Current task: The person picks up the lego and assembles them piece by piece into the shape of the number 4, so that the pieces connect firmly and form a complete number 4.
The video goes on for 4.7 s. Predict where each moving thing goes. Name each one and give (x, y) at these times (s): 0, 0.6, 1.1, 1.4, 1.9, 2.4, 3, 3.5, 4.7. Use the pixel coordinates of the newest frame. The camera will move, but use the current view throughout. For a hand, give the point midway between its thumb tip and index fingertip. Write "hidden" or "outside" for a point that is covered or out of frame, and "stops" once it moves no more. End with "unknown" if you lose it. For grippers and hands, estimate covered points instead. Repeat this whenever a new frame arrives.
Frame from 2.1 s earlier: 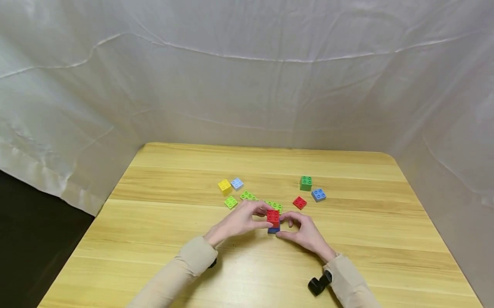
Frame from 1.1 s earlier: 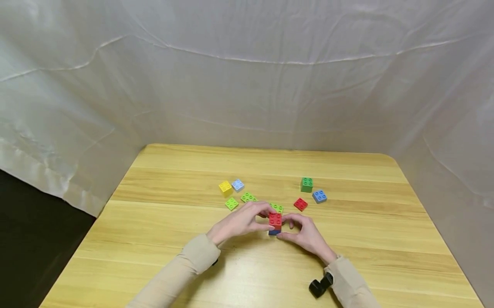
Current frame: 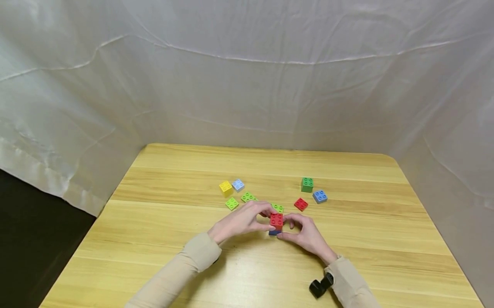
long lime green plate: (277, 208) (277, 208) (277, 208) (277, 208) (277, 208) (277, 208) (276, 211) (269, 213) (254, 217)
left hand: (278, 223) (278, 223) (277, 224) (277, 224) (273, 220) (263, 214) (267, 217) (260, 220) (253, 220)

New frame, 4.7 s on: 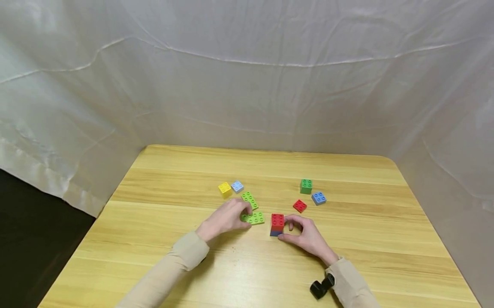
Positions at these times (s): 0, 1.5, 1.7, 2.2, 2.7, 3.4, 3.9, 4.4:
long lime green plate: (252, 218) (263, 209) (266, 211) (271, 215) stops
left hand: (252, 222) (261, 210) (262, 212) (269, 215) stops
right hand: (281, 229) (280, 224) (280, 224) (280, 223) (280, 224) (281, 218) stops

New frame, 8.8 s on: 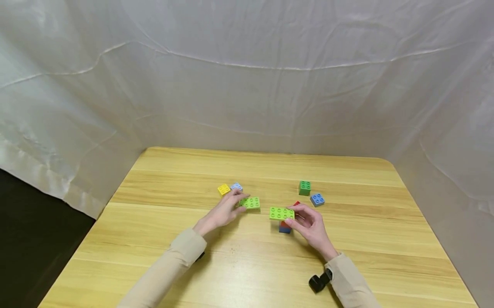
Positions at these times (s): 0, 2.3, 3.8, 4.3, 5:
long lime green plate: (249, 203) (261, 202) (271, 210) stops
left hand: (250, 202) (259, 203) (270, 210) stops

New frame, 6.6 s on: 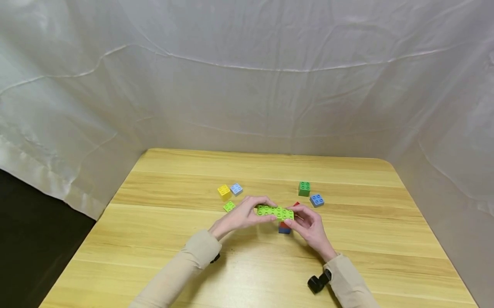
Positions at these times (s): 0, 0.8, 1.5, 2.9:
left hand: (278, 214) (277, 214) (249, 211) unknown

